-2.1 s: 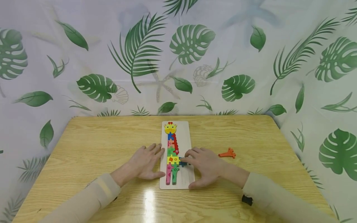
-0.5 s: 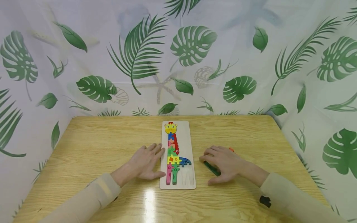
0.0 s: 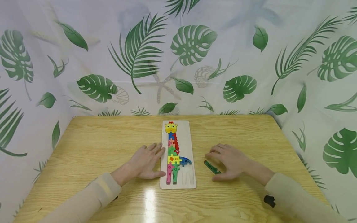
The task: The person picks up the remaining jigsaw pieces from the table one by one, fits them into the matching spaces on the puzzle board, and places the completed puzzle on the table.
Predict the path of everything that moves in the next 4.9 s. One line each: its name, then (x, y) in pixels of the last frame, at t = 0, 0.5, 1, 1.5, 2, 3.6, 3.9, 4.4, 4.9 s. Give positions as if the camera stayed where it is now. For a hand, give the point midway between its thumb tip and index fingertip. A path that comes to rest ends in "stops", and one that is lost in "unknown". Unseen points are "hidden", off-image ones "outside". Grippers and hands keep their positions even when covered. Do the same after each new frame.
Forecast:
orange giraffe leg puzzle piece: (228, 156) (228, 156) (228, 156) (225, 157) (227, 153) (224, 152) stops
right hand: (211, 162) (215, 159) (219, 154) (224, 152) (229, 150) (225, 148) stops

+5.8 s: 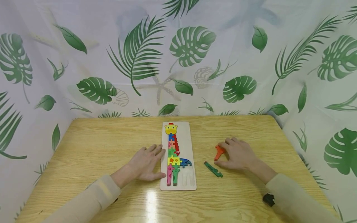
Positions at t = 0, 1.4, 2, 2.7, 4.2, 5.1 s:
orange giraffe leg puzzle piece: (219, 152) (216, 152) (213, 152) (205, 155) (189, 164) (185, 170)
right hand: (219, 150) (216, 150) (213, 151) (206, 153) (192, 161) (188, 167)

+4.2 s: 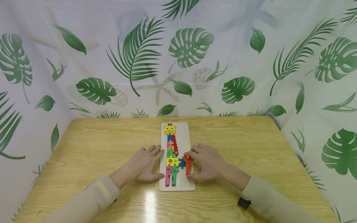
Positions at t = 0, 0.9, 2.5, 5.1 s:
orange giraffe leg puzzle piece: (188, 164) (184, 170) (184, 174) (183, 174)
right hand: (190, 161) (187, 167) (186, 171) (194, 167)

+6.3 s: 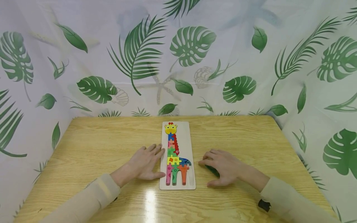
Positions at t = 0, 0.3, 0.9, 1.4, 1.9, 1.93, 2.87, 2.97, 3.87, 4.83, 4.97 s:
right hand: (205, 168) (207, 167) (211, 165) stops

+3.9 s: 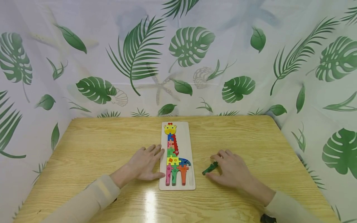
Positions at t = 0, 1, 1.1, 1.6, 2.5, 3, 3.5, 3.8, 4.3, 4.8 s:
dark green giraffe leg puzzle piece: (210, 168) (209, 168) (209, 168) (207, 169) (204, 168) (199, 171) (195, 172) (193, 173) stops
right hand: (212, 162) (212, 165) (211, 165) (209, 164) (205, 163) (200, 165) (196, 167) (194, 167) (192, 168) (191, 169)

